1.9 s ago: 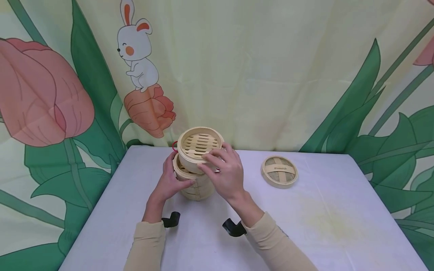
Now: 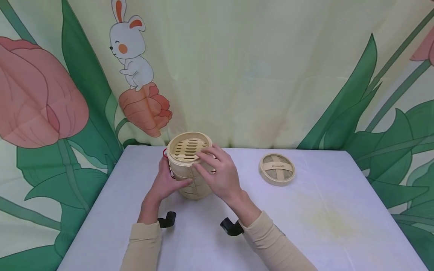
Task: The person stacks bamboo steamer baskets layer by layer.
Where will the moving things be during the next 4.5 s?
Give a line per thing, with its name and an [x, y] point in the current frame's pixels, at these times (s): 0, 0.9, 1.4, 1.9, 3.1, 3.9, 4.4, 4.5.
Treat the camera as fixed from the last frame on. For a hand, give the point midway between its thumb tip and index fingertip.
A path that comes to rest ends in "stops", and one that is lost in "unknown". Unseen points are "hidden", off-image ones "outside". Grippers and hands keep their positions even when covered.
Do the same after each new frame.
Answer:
left hand: [184, 164] [173, 160] [178, 152] [184, 151] stops
right hand: [197, 161] [214, 162] [236, 159] [261, 155] [283, 159] [284, 162] [282, 164] [281, 165]

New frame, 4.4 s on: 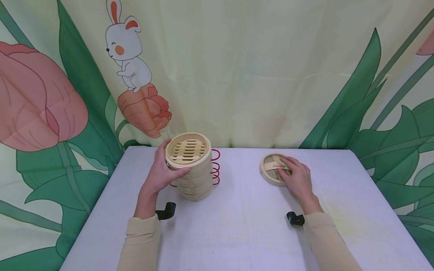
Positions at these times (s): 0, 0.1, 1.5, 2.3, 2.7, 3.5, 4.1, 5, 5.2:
woven bamboo steamer lid: [277, 169] [278, 169] [278, 168] [270, 160] [264, 157] [249, 144] [229, 137] [196, 139] [192, 141]
right hand: [283, 164] [282, 165] [282, 165] [276, 157] [271, 154] [254, 141] [234, 133] [200, 135] [196, 136]

